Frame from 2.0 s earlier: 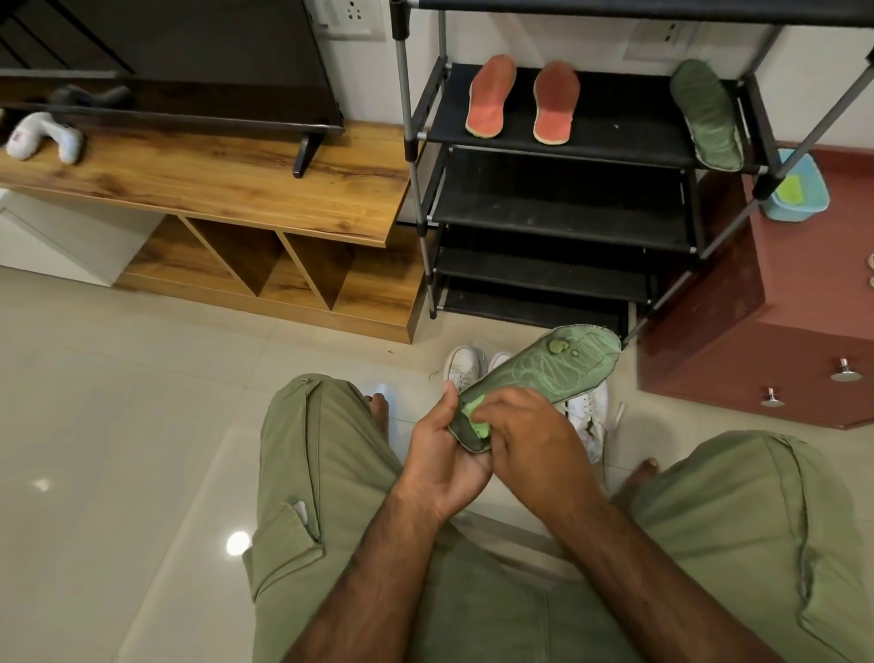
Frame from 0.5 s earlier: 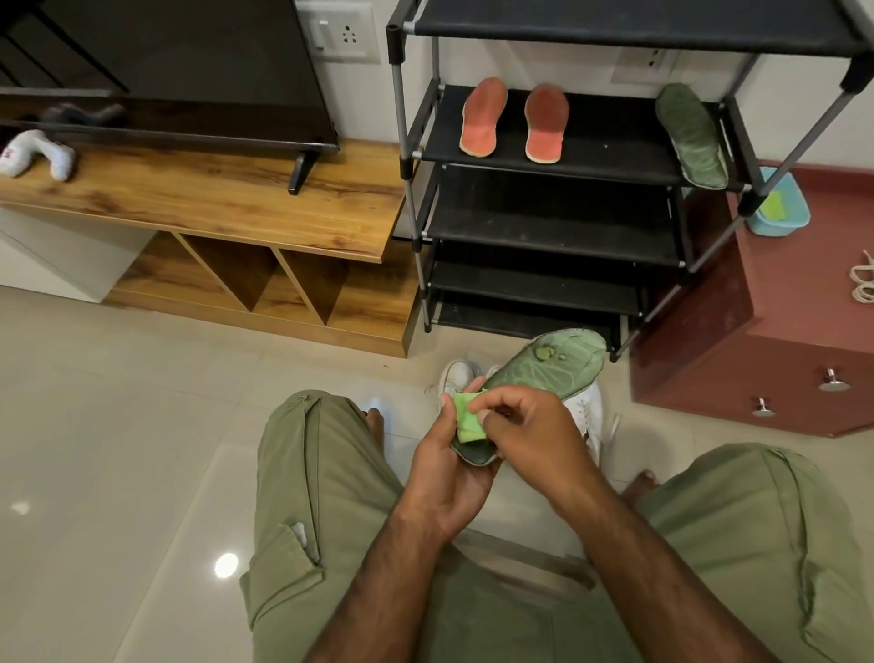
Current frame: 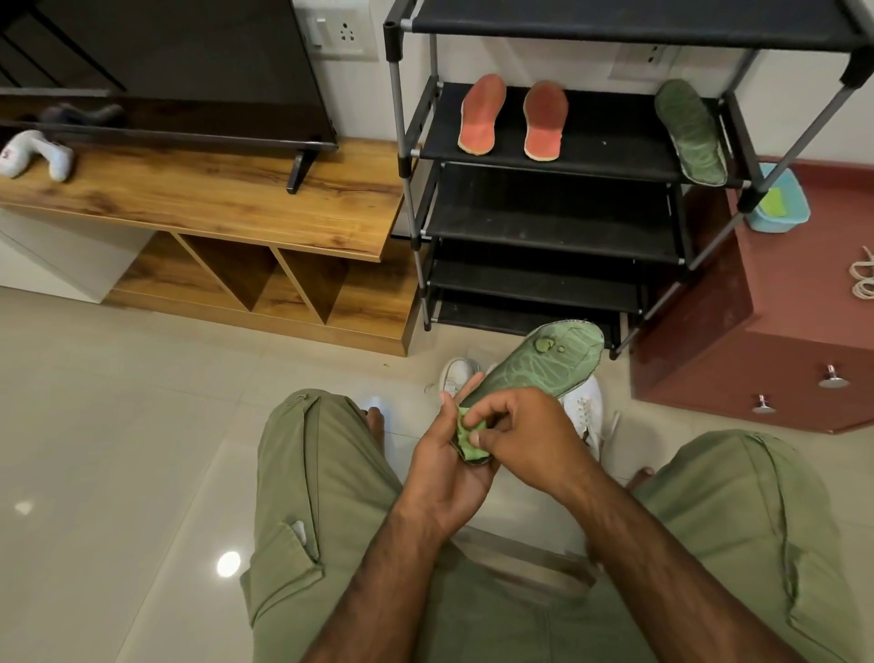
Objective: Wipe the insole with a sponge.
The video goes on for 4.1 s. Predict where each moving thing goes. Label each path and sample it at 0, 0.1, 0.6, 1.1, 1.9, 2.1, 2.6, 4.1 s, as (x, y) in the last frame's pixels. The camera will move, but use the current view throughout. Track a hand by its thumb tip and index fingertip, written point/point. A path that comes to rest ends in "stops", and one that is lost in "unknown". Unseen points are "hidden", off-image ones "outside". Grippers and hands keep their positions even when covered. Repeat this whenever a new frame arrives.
green insole: (531, 379) (534, 377) (529, 380) (523, 375) (541, 404) (528, 409) (535, 395) (529, 397)
small green sponge: (470, 436) (478, 416) (483, 432) (494, 416) (493, 412) (540, 378) (462, 402) (505, 380)
left hand: (447, 399)/(482, 389) (453, 397)/(488, 389) (451, 398)/(491, 393) (444, 395)/(489, 400) (449, 404)/(484, 388) (449, 398)/(485, 386) (472, 427)/(495, 397) (473, 429)/(495, 391)
right hand: (473, 432)/(462, 418) (481, 418)/(469, 405) (495, 433)/(475, 424) (529, 438)/(490, 412) (508, 432)/(500, 411) (544, 388)/(545, 368) (482, 418)/(462, 407) (528, 383)/(509, 373)

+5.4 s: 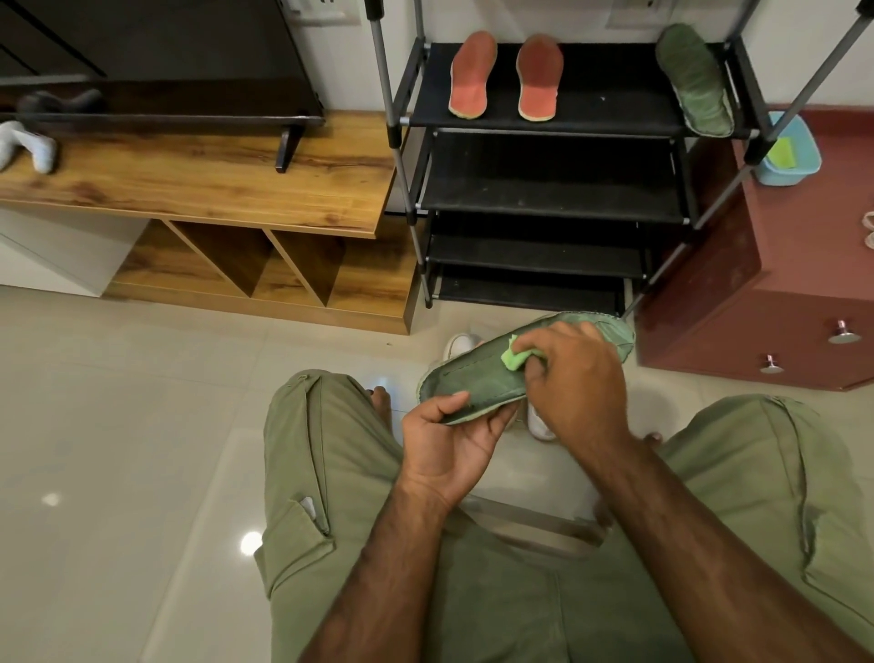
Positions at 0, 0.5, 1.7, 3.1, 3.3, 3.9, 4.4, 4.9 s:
small green sponge: (516, 355) (488, 379) (490, 398) (487, 365) (453, 391) (438, 396) (478, 376) (506, 343)
left hand: (470, 398)/(493, 363) (466, 396)/(493, 365) (455, 389)/(478, 369) (423, 365)/(470, 355) (422, 369)/(467, 358) (428, 373)/(482, 366) (422, 368)/(472, 354) (432, 365)/(475, 360)
right hand: (536, 360)/(517, 349) (503, 390)/(489, 384) (511, 412)/(490, 403) (507, 381)/(488, 365) (469, 415)/(453, 393) (433, 404)/(426, 400) (490, 380)/(488, 359) (512, 349)/(512, 331)

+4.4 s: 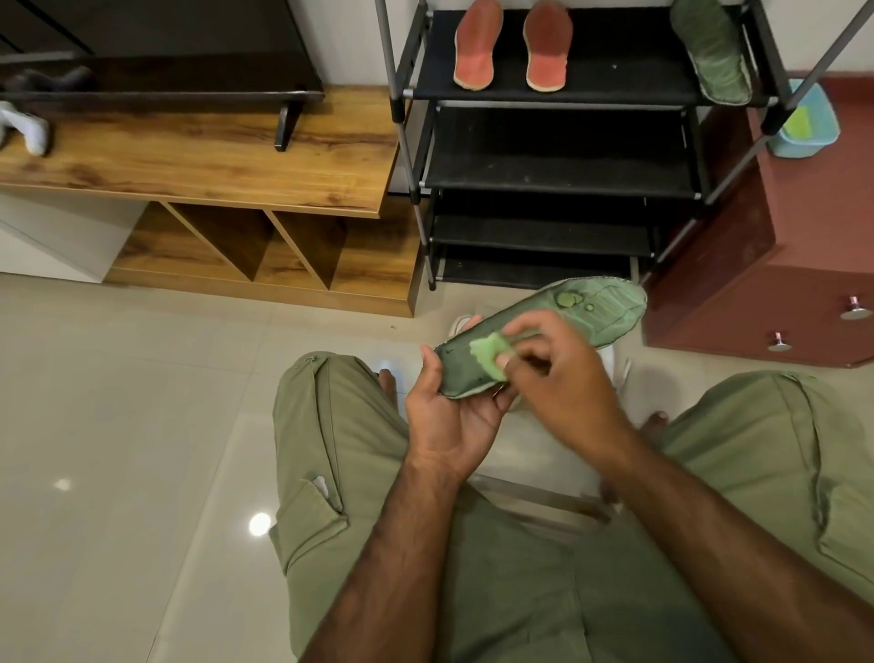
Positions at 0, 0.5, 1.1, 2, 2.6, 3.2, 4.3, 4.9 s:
green insole: (539, 329) (540, 340) (531, 333) (533, 360) (512, 367) (508, 372) (504, 372) (500, 370)
small green sponge: (490, 354) (518, 320) (508, 341) (505, 408) (570, 357) (538, 368) (569, 340) (573, 340)
left hand: (433, 348)/(482, 334) (443, 344)/(485, 339) (432, 345)/(476, 334) (500, 369)/(514, 369) (500, 372)/(512, 355) (504, 365)/(520, 362) (508, 366)/(516, 356) (502, 363)/(515, 356)
right hand: (502, 358)/(500, 337) (524, 327)/(524, 308) (520, 355)/(514, 346) (536, 403)/(527, 402) (583, 375)/(586, 368) (532, 381)/(542, 354) (575, 341)/(558, 332) (578, 339)/(563, 329)

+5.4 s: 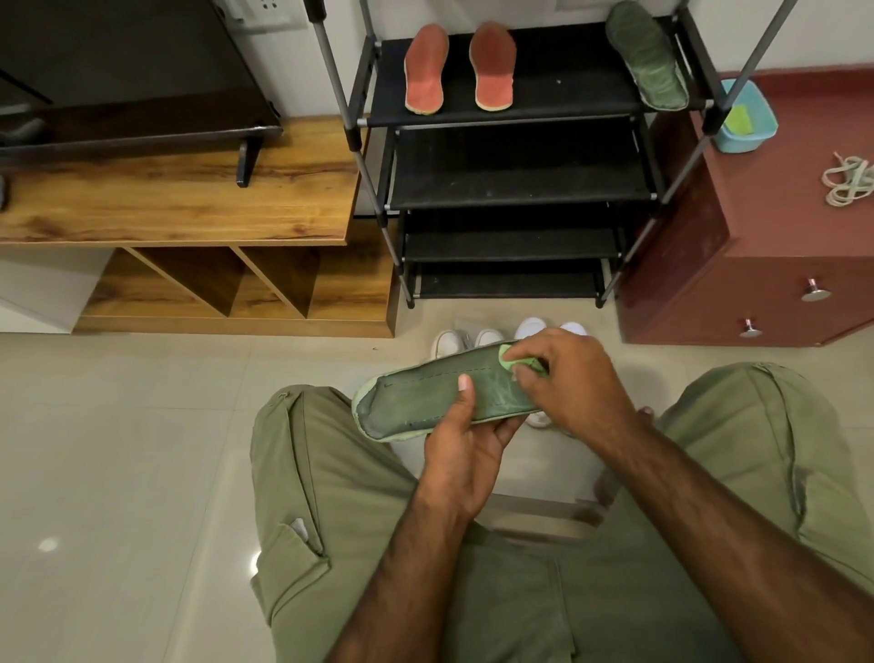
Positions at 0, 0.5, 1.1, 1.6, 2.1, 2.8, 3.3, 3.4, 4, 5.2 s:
green insole: (468, 388) (472, 389) (474, 388) (476, 386) (473, 386) (468, 387) (467, 385) (461, 382) (451, 374) (456, 384)
small green sponge: (516, 360) (510, 364) (491, 380) (518, 362) (491, 393) (499, 401) (510, 397) (492, 405) (535, 364) (484, 367)
left hand: (465, 381)/(485, 369) (467, 379)/(484, 371) (462, 379)/(489, 377) (469, 379)/(487, 371) (460, 376)/(487, 376) (459, 376)/(485, 373) (454, 376)/(476, 368) (448, 375)/(479, 371) (431, 367)/(469, 357) (449, 373)/(497, 368)
right hand: (520, 367)/(505, 354) (508, 370)/(494, 359) (489, 384)/(476, 375) (515, 364)/(506, 355) (490, 400)/(479, 392) (499, 403)/(489, 395) (505, 398)/(495, 387) (492, 410)/(480, 398) (556, 372)/(542, 365) (480, 366)/(479, 361)

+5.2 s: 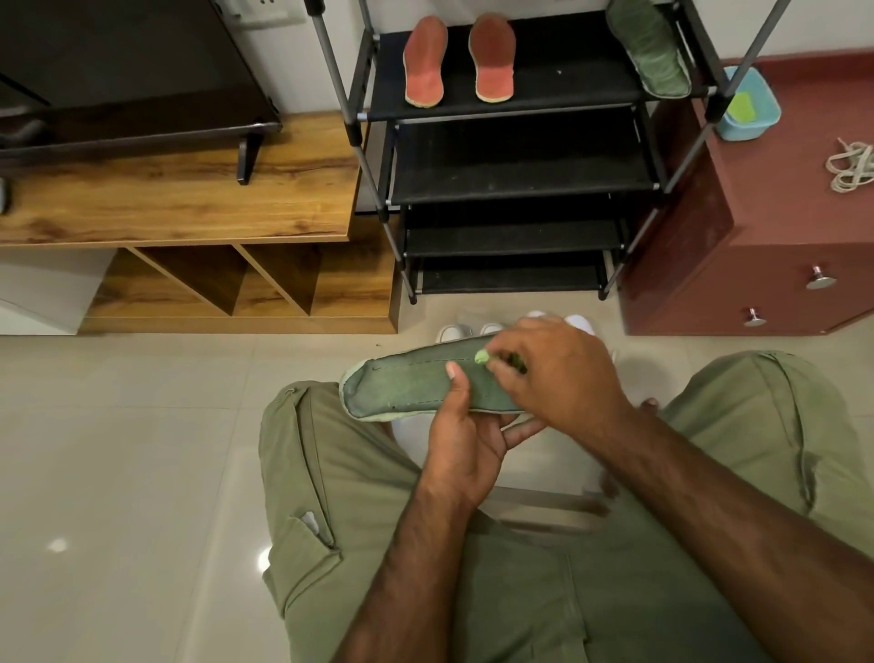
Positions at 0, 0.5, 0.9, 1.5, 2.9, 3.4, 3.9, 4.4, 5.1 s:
green insole: (462, 376) (470, 379) (471, 380) (473, 380) (426, 378) (427, 381) (434, 383) (436, 387) (425, 386)
small green sponge: (489, 358) (478, 407) (480, 379) (511, 349) (532, 373) (551, 360) (512, 398) (548, 374) (586, 360)
left hand: (454, 366)/(502, 360) (456, 368)/(509, 378) (462, 369)/(509, 370) (468, 367)/(507, 364) (482, 368)/(470, 355) (484, 369)/(477, 348) (471, 367)/(501, 376) (480, 369)/(490, 359) (474, 368)/(472, 350)
right hand: (486, 358)/(484, 353) (478, 406)/(473, 401) (482, 374)/(486, 375) (513, 346)/(520, 350) (546, 373)/(534, 349) (558, 370)/(548, 354) (508, 406)/(501, 391) (538, 374)/(538, 365) (579, 365)/(576, 356)

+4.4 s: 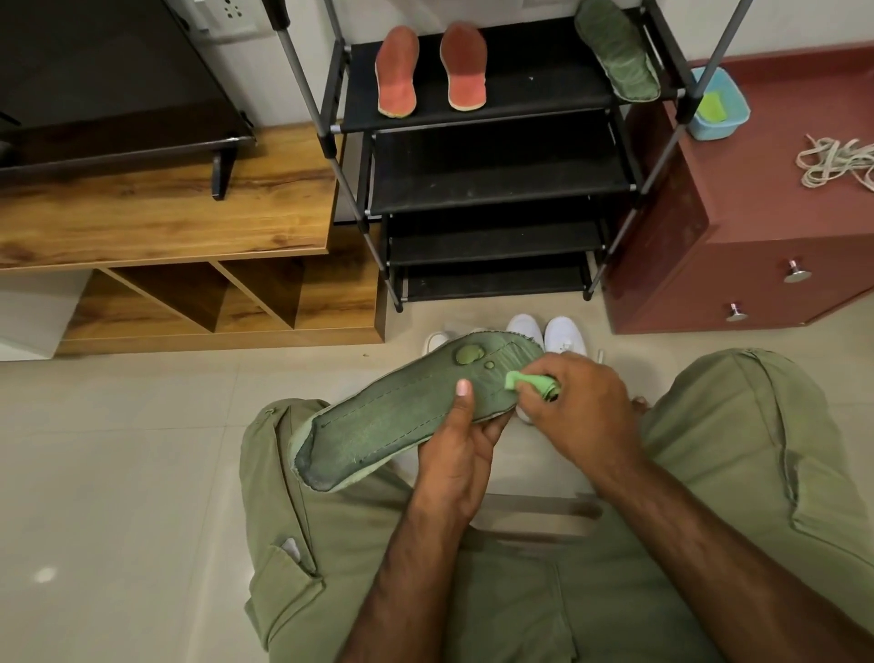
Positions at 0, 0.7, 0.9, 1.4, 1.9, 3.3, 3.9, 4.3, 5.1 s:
green insole: (419, 402) (408, 402) (410, 397) (394, 394) (405, 395) (402, 397) (395, 398) (392, 396) (387, 374)
small green sponge: (531, 384) (568, 368) (557, 355) (534, 358) (480, 402) (478, 401) (485, 409) (501, 392) (478, 363)
left hand: (463, 382)/(473, 371) (456, 382)/(454, 363) (461, 385)/(459, 365) (460, 388)/(464, 368) (437, 380)/(481, 373) (435, 379)/(473, 375) (424, 381)/(466, 370) (436, 384)/(460, 374) (468, 392)/(469, 364)
right hand: (521, 385)/(521, 375) (562, 374)/(558, 365) (557, 364)/(548, 348) (533, 367)/(522, 344) (479, 409)/(470, 392) (481, 401)/(473, 386) (486, 410)/(481, 398) (502, 392)/(499, 385) (482, 366)/(471, 352)

